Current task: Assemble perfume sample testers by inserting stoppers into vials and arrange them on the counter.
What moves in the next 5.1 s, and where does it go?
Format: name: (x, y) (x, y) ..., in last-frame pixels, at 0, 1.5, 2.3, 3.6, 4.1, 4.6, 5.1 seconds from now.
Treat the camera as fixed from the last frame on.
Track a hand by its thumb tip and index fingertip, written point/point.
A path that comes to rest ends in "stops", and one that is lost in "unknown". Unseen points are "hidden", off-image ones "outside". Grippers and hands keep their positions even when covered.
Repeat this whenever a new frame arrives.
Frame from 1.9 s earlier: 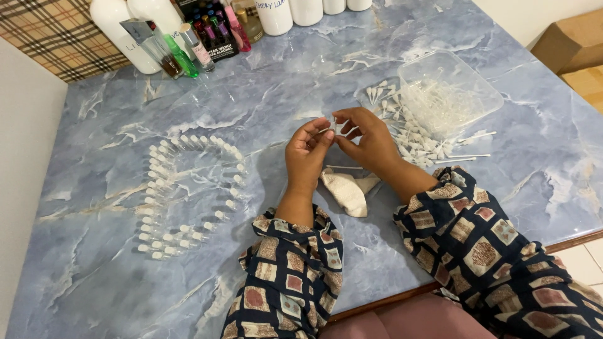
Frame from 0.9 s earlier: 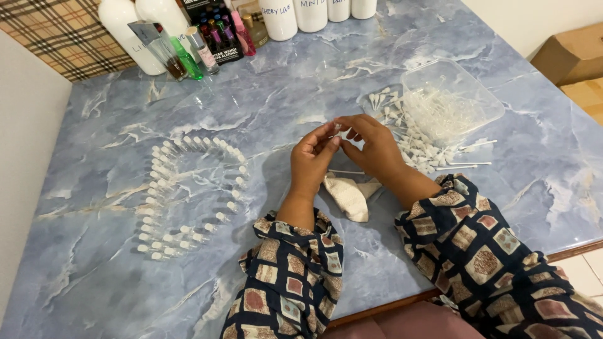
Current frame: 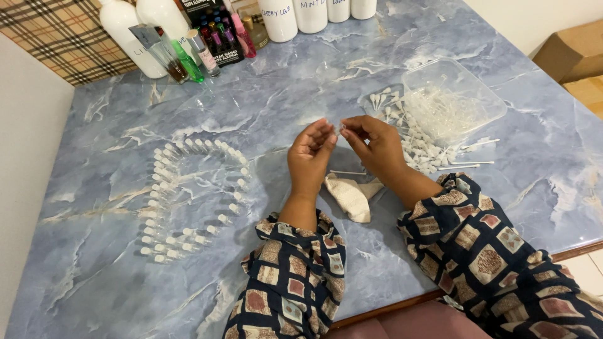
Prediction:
left hand: (334, 137)/(321, 119) (337, 137)/(326, 120) (336, 139)/(320, 121) (339, 138)/(333, 118) (339, 140)/(332, 123) (333, 136)/(323, 123) (340, 139)/(335, 126)
right hand: (344, 131)/(343, 122) (340, 140)/(339, 119) (341, 141)/(340, 125) (341, 140)/(337, 122) (337, 142)/(336, 125) (345, 132)/(342, 121) (346, 129)/(343, 118)

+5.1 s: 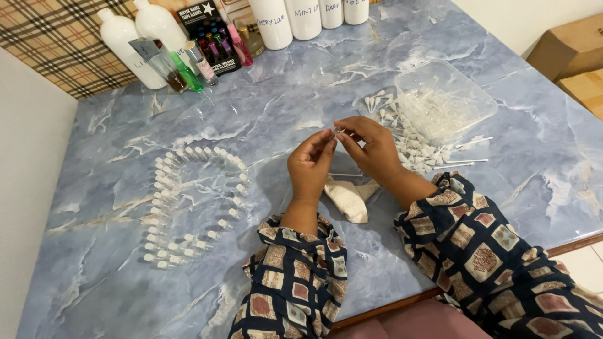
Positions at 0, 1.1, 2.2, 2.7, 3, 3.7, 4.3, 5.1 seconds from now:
small clear glass vial: (335, 133) (334, 133) (333, 134) (333, 135) (334, 134) (334, 137) (325, 134) (315, 132)
white wiping cloth: (349, 200) (349, 200) (349, 200) (349, 200) (349, 200) (349, 200) (349, 200) (336, 181)
left hand: (334, 142)/(328, 129) (336, 141)/(328, 122) (330, 138)/(322, 124) (329, 137)/(323, 129) (332, 140)/(326, 130) (340, 140)/(333, 131) (329, 140)/(322, 129) (321, 137)/(311, 124)
right hand: (339, 132)/(336, 122) (335, 134)/(336, 123) (342, 132)/(338, 124) (342, 132)/(340, 124) (343, 130)/(341, 123) (335, 139)/(334, 123) (337, 138)/(335, 130) (345, 159)/(338, 162)

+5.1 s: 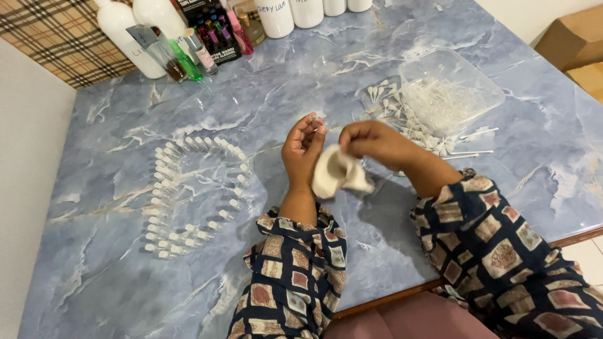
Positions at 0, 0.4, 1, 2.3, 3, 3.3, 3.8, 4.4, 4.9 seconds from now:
small clear glass vial: (317, 123) (310, 124) (330, 123) (330, 125) (332, 124) (336, 122) (330, 122) (327, 121) hidden
white wiping cloth: (337, 173) (348, 119) (346, 130) (345, 131) (346, 138) (347, 134) (344, 144) stops
left hand: (323, 128)/(312, 115) (317, 128)/(305, 115) (335, 133)/(324, 115) (334, 131)/(324, 118) (336, 130)/(327, 117) (334, 129)/(330, 119) (333, 129)/(324, 116) (329, 127)/(322, 114) (325, 127)/(321, 116)
right hand: (347, 151)/(340, 153) (373, 106)/(370, 108) (344, 122)/(345, 124) (343, 123)/(345, 127) (342, 124)/(346, 124) (346, 119)/(346, 114) (341, 123)/(339, 115) (336, 126)/(339, 123) (333, 129)/(329, 119)

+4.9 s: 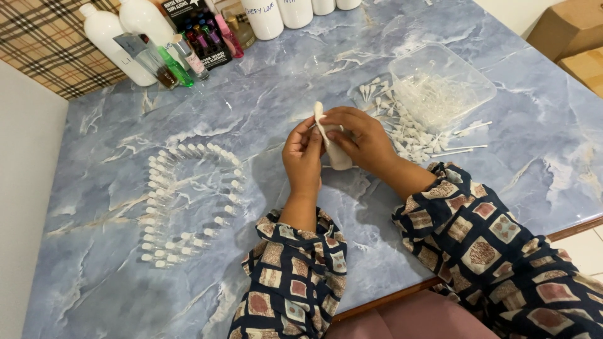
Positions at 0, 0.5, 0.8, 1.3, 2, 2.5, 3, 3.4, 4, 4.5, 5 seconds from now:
right hand: (325, 131)/(320, 121) (329, 131)/(326, 119) (331, 130)/(328, 119) (334, 129)/(334, 118) (332, 132)/(332, 121) (332, 133)/(330, 123) (330, 135)/(328, 124) (336, 128)/(335, 118) (333, 129)/(335, 118) (330, 134)/(331, 122) (335, 127)/(337, 115)

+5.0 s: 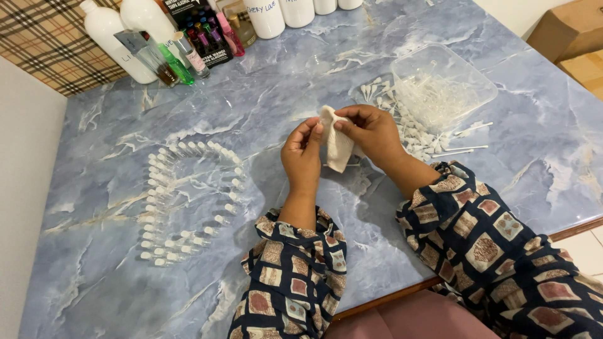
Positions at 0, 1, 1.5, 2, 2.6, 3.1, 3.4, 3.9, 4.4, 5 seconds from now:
small clear glass vial: (318, 123) (324, 123) (314, 120) (312, 124) (314, 125) (311, 131) (313, 133) (325, 138) stops
white wiping cloth: (336, 142) (341, 146) (342, 157) (345, 202) stops
thin white swab stick: (351, 165) hidden hidden hidden (339, 153) (331, 127) (328, 130) (331, 136) stops
left hand: (320, 125)/(316, 117) (327, 126)/(324, 116) (314, 126)/(311, 111) (314, 130)/(310, 118) (316, 133)/(312, 118) (313, 134)/(312, 120) (314, 137)/(315, 123) (324, 140)/(328, 129) (329, 139)/(324, 122) (328, 140)/(327, 123)
right hand: (336, 126)/(338, 114) (335, 121)/(334, 114) (330, 134)/(331, 128) (324, 173)/(322, 165) (351, 148)/(355, 149) (347, 141)/(353, 140) (342, 137)/(343, 132) (339, 134)/(343, 137) (341, 136)/(331, 112) (340, 139)/(343, 104)

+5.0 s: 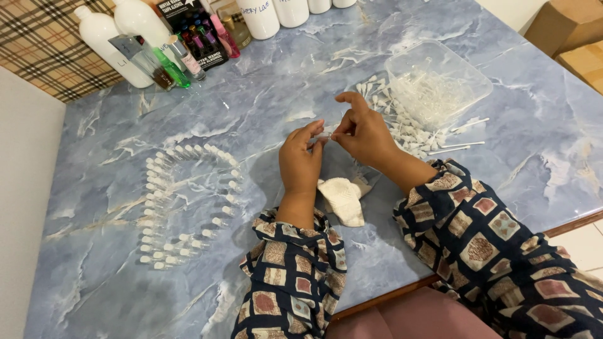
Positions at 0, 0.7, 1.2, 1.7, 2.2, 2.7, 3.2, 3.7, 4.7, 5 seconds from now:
small clear glass vial: (319, 137) (320, 136) (317, 136) (312, 130) (318, 132) (322, 137) (364, 103) hidden hidden (345, 103)
thin white swab stick: (328, 137) (329, 136) (330, 134) (334, 166) (343, 172) stops
left hand: (324, 139)/(322, 122) (324, 140)/(320, 123) (321, 140)/(318, 123) (316, 137)/(309, 123) (323, 142)/(315, 123) (325, 149)/(318, 128) (340, 126)/(336, 105) (368, 123)/(374, 98) (372, 111)/(367, 85) (348, 107)/(341, 93)
right hand: (336, 137)/(338, 102) (338, 136)/(333, 103) (339, 136)/(333, 118) (334, 162)/(329, 155) (333, 149)/(328, 132) (335, 150)/(329, 137) (370, 108)/(364, 97) (381, 119)/(378, 115) (378, 109)/(372, 90) (351, 109)/(352, 83)

